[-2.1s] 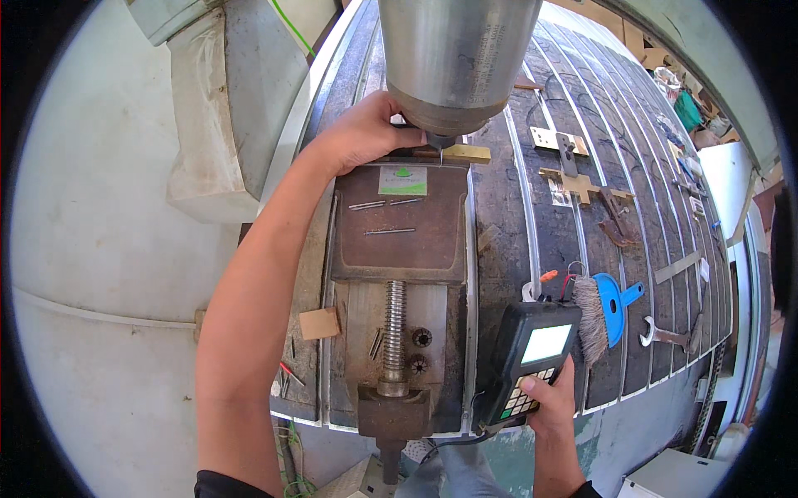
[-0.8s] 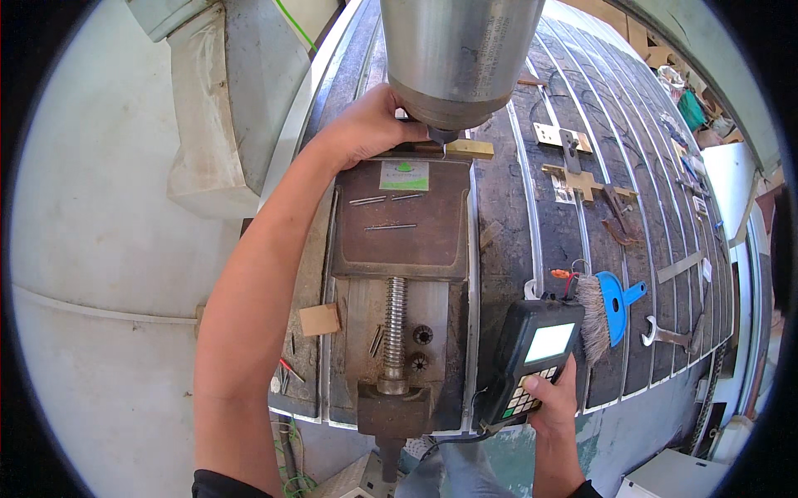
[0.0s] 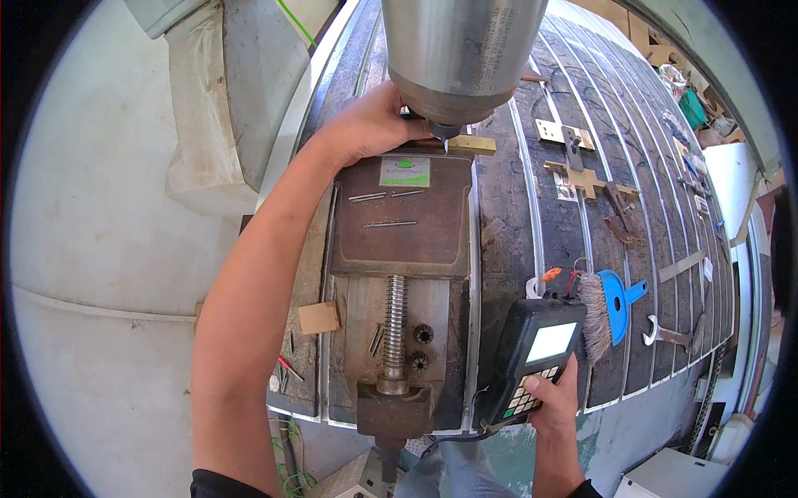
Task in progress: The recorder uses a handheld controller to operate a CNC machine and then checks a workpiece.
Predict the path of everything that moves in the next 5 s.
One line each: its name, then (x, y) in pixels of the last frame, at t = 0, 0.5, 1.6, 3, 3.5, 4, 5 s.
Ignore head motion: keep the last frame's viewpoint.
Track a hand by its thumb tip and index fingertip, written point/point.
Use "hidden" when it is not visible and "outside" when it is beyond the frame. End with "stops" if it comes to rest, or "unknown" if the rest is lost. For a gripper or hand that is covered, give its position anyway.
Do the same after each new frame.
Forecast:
black handheld CNC controller: (536, 360) (536, 360) (520, 348) (518, 355) (517, 358) (536, 376) (537, 419)
small white paper slip: hidden hidden (399, 110) (399, 111) (379, 99) (488, 386) hidden
left hand: (437, 135)/(440, 109) (436, 135)/(439, 107) (430, 133)/(432, 110) (429, 133)/(432, 110) (369, 103)/(365, 95) (483, 419)/(486, 401) (507, 436)/(489, 417)
right hand: (527, 380)/(543, 336) (528, 380)/(544, 337) (531, 361)/(540, 329) (528, 370)/(539, 335) (525, 375)/(537, 337) (528, 406)/(555, 353) (525, 448)/(558, 400)

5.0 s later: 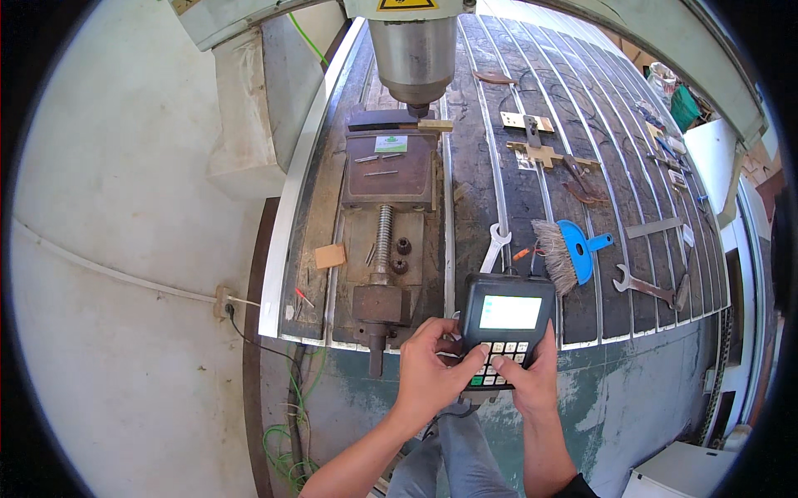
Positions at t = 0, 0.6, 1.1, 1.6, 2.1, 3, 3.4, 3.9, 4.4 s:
black handheld CNC controller: (505, 331) (512, 325) (478, 330) (476, 339) (475, 339) (472, 333) (470, 336) (472, 333) (469, 339)
small white paper slip: hidden (419, 251) (383, 158) hidden hidden hidden hidden hidden hidden
left hand: (479, 346)/(463, 330) (425, 284)/(420, 269) (372, 153)/(367, 147) (363, 168)/(350, 160) (370, 164)/(349, 161) (364, 170)/(344, 167) (368, 168)/(346, 167) (365, 168)/(346, 163) (377, 166)/(356, 162)
right hand: (497, 358)/(523, 316) (506, 349)/(528, 308) (492, 347)/(498, 305) (497, 353)/(489, 313) (495, 352)/(488, 315) (499, 344)/(487, 312) (498, 347)/(487, 317) (499, 344)/(488, 314) (496, 351)/(486, 324)

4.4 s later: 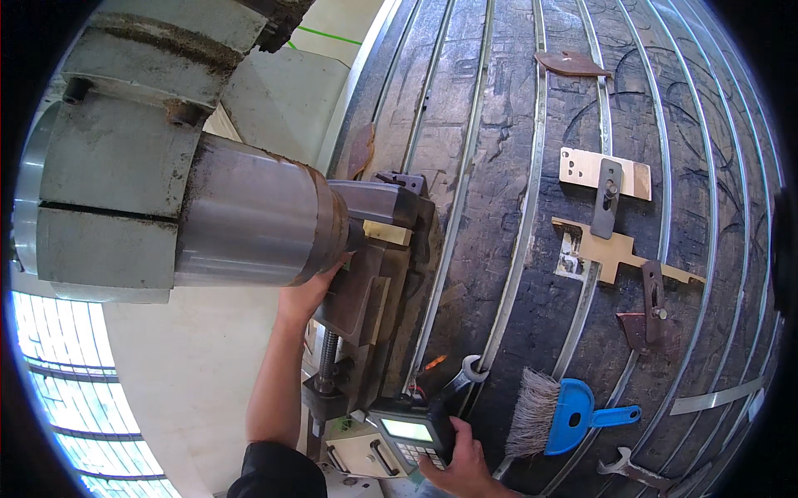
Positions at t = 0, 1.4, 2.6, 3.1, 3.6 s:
left hand: (347, 254)/(333, 240) (318, 250)/(315, 238) (348, 248)/(334, 232) stops

